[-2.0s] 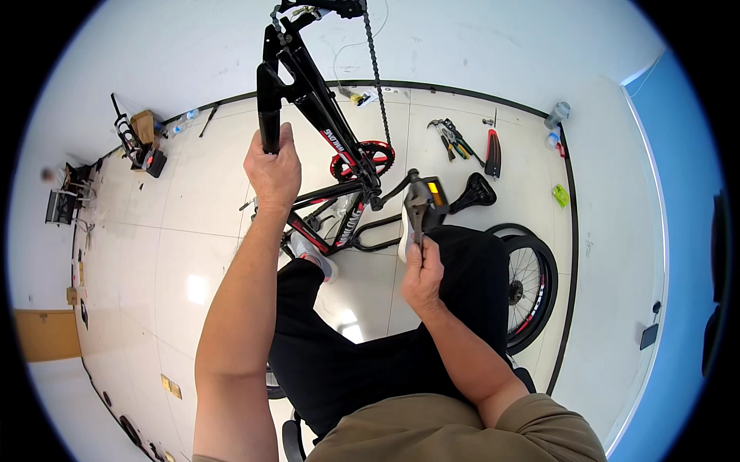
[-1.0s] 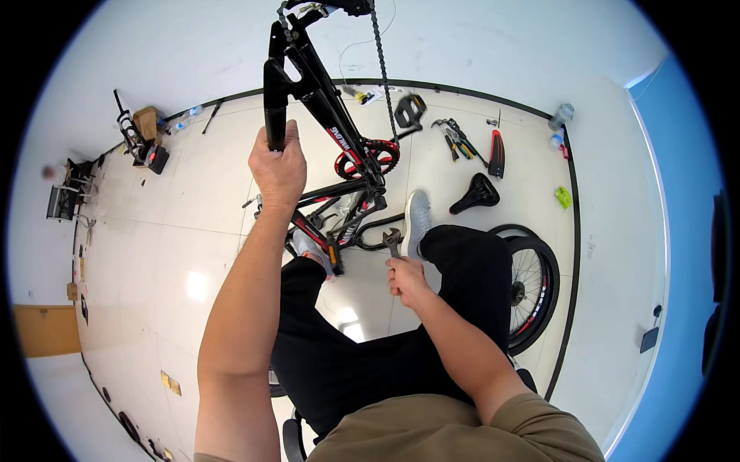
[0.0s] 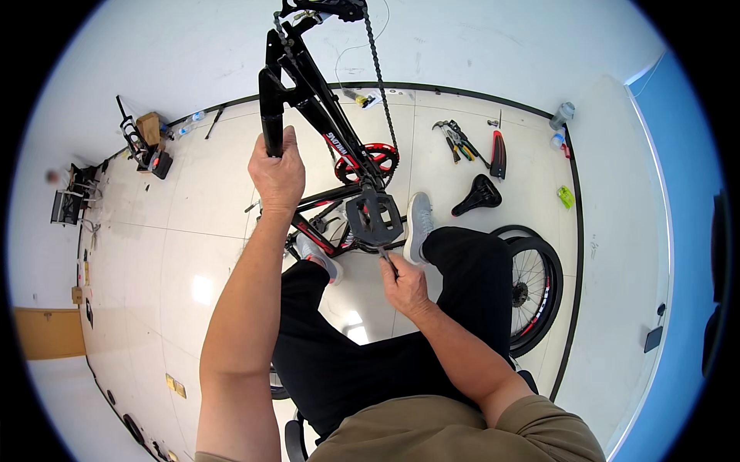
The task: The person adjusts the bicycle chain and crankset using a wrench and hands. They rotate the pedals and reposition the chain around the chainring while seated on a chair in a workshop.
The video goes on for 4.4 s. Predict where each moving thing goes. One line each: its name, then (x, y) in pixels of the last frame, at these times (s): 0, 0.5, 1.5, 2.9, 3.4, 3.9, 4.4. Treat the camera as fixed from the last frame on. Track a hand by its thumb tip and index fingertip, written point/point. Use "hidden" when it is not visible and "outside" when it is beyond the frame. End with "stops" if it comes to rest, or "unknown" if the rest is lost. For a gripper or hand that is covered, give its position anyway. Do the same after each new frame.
adjustable wrench: (385, 255) (400, 252) (442, 211) (442, 246) (437, 247) (435, 249) (377, 269)
black pedal with crank arm: (373, 218) (388, 213) (459, 209) (436, 235) (431, 239) (426, 241) (374, 256)
right hand: (384, 261)/(385, 257) (396, 256)/(398, 249) (431, 232)/(426, 235) (435, 261)/(433, 255) (431, 263)/(439, 250) (428, 265)/(436, 253) (386, 284)/(383, 270)

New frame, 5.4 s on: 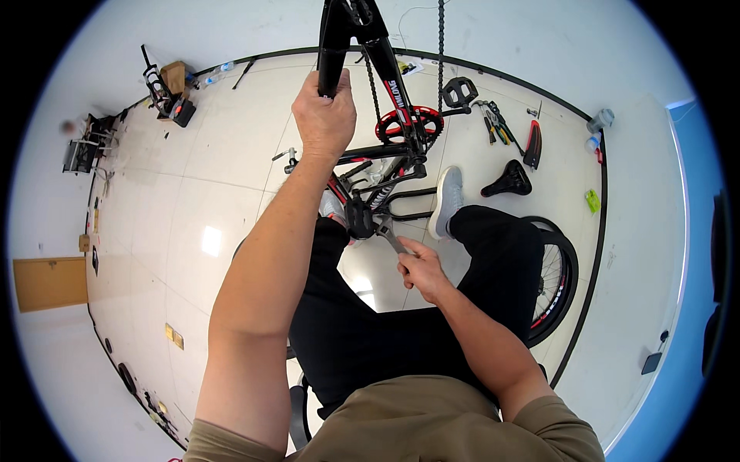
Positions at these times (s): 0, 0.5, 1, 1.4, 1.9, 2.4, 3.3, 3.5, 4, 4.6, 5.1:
adjustable wrench: (394, 240) (385, 245) (381, 246) (382, 248) (404, 229) (431, 218) (429, 237) (424, 237) (423, 235) (418, 247) (450, 239)
black pedal with crank arm: (358, 216) (361, 217) (359, 218) (357, 214) (486, 178) (476, 212) (426, 221) (421, 222) (414, 223) (411, 225) (408, 224)
right hand: (400, 258)/(398, 240) (392, 262)/(389, 243) (387, 264)/(382, 245) (386, 263)/(381, 239) (414, 253)/(407, 232) (427, 242)/(434, 223) (426, 249)/(429, 242) (421, 251)/(425, 242) (423, 247)/(424, 237) (416, 260)/(419, 247) (445, 248)/(445, 240)

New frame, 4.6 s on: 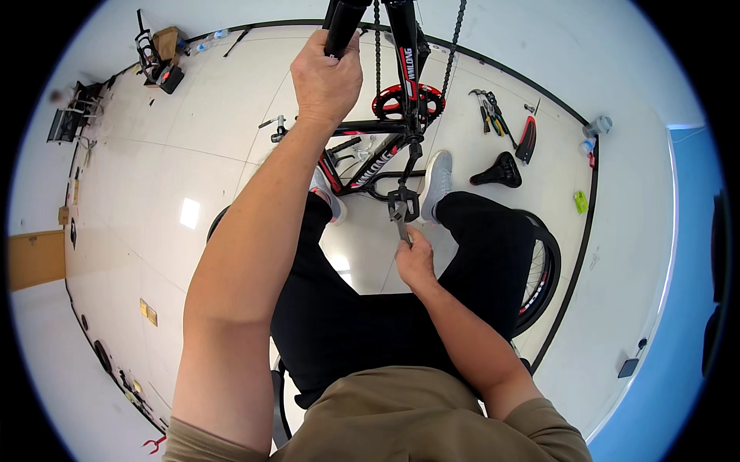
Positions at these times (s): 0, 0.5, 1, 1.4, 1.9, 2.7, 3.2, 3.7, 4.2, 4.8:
adjustable wrench: (404, 230) (437, 224) (417, 226) (405, 232) (431, 226) (435, 215) (412, 230) (408, 228) (396, 238) (392, 234)
black pedal with crank arm: (402, 206) (399, 205) (399, 205) (394, 203) (394, 205) (394, 205) (393, 206) (395, 205) (392, 206) (382, 207)
right hand: (402, 242)/(404, 229) (433, 233)/(433, 225) (418, 242)/(418, 231) (402, 246)/(405, 235) (426, 231)/(426, 226) (428, 201)/(428, 199) (400, 210)/(410, 216) (401, 203)/(406, 212) (390, 212)/(393, 218) (376, 216)/(385, 218)

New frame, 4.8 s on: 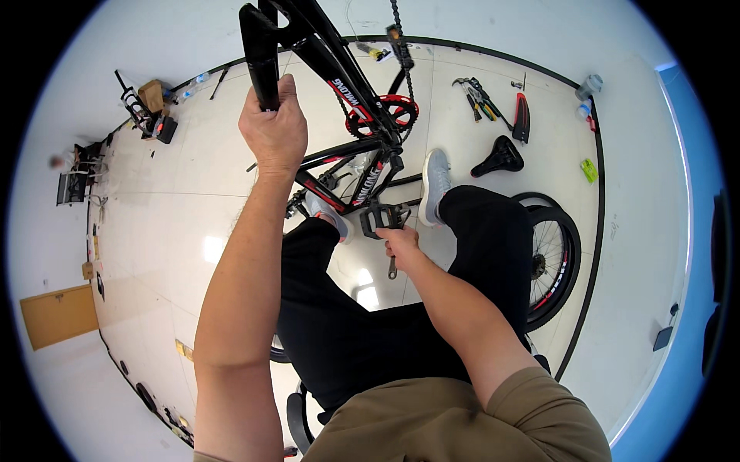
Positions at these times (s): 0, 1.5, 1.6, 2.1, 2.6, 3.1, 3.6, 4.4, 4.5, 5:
black and red bicycle frame: (350, 98) (346, 101) (348, 101) (342, 105) (338, 99) (309, 99) (306, 113) (274, 135) (271, 137) (272, 123)
adjustable wrench: (397, 245) (490, 201) (489, 205) (460, 212) (494, 150) (337, 43) (341, 9) stops
black pedal with crank arm: (380, 221) (448, 171) (446, 174) (410, 181) (385, 205) stops
bicycle chain: (404, 49) (404, 49) (404, 49) (404, 49) (404, 49) (404, 49) (404, 49) (404, 49) (404, 49) (332, 3)
left hand: (291, 77)/(288, 97) (311, 83)/(304, 88) (312, 86)/(305, 90) (303, 91)/(298, 96) (306, 107)/(301, 115) (311, 110)/(304, 115) (313, 104)/(306, 109) (337, 187)/(302, 170) (366, 197)/(352, 183) (355, 119)/(353, 118)
right hand: (378, 230)/(388, 230) (474, 175)/(486, 183) (468, 179)/(482, 188) (458, 190)/(454, 200) (467, 132)/(465, 125) (272, 40)/(289, 29) (270, 6)/(304, 44) (259, 47)/(312, 56) (261, 47)/(317, 56) (263, 41)/(315, 55)

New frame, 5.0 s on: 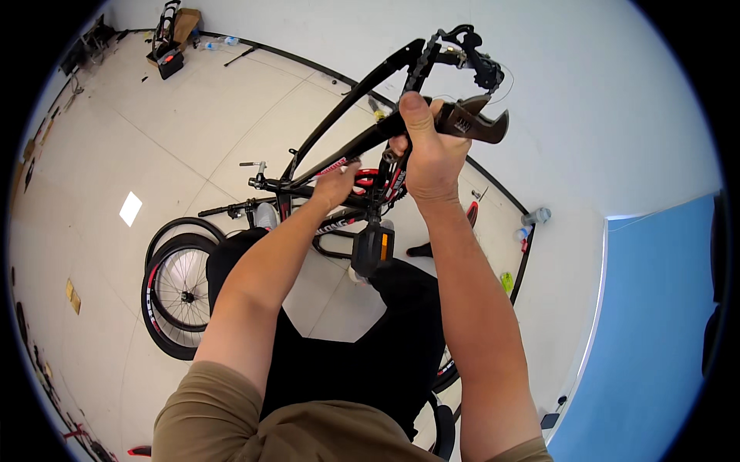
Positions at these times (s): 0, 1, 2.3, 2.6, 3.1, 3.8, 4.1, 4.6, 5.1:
black and red bicycle frame: (358, 150) (346, 159) stops
bicycle chain: (414, 76) (394, 112) (388, 120) (395, 121) (401, 123) (387, 122) (376, 124) (379, 124) (389, 122)
left hand: (357, 169)/(353, 167) (346, 182)/(341, 178) (340, 181)/(345, 175) (341, 184)/(345, 179) (344, 190)/(344, 191) (345, 173)/(346, 171) (335, 170)/(337, 164) (340, 174)/(339, 174) (348, 178)/(346, 176)
right hand: (405, 96)/(420, 130) (421, 102)/(417, 125) (415, 103)/(434, 138) (424, 100)/(416, 128) (422, 103)/(423, 133) (416, 104)/(419, 133) (411, 105)/(432, 141) (408, 104)/(427, 140) (410, 103)/(425, 136)

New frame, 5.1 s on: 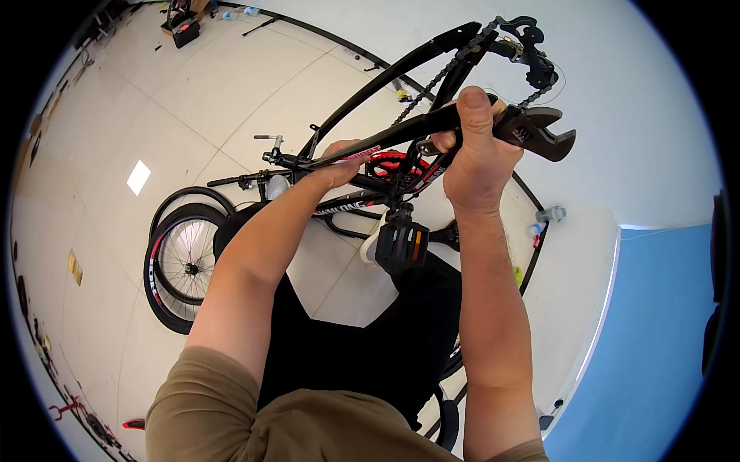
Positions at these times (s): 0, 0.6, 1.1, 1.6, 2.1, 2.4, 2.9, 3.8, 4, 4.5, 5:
black and red bicycle frame: (385, 142) (385, 143) (383, 143) (381, 142) (386, 141) (383, 141) (383, 140) (394, 146) (398, 145) (411, 156) (407, 157)
bicycle chain: (416, 102) (413, 103) (413, 103) (412, 102) (414, 103) (415, 103) (419, 102) (413, 140) stops
left hand: (367, 156)/(365, 154) (366, 154)/(363, 156) (364, 154)/(362, 155) (366, 153)/(364, 153) (368, 154)/(368, 154) (368, 157)/(368, 152) (360, 161)/(359, 162) (382, 315)/(389, 297) (435, 442)/(450, 426) outside (490, 461)/(500, 451)
right hand: (461, 89)/(470, 127) (461, 89)/(474, 128) (461, 90)/(474, 127) (460, 88)/(476, 127) (460, 91)/(476, 129) (460, 88)/(474, 127) (461, 89)/(474, 127) (444, 90)/(454, 117) (442, 91)/(454, 103) (448, 87)/(455, 123) (439, 91)/(455, 110)

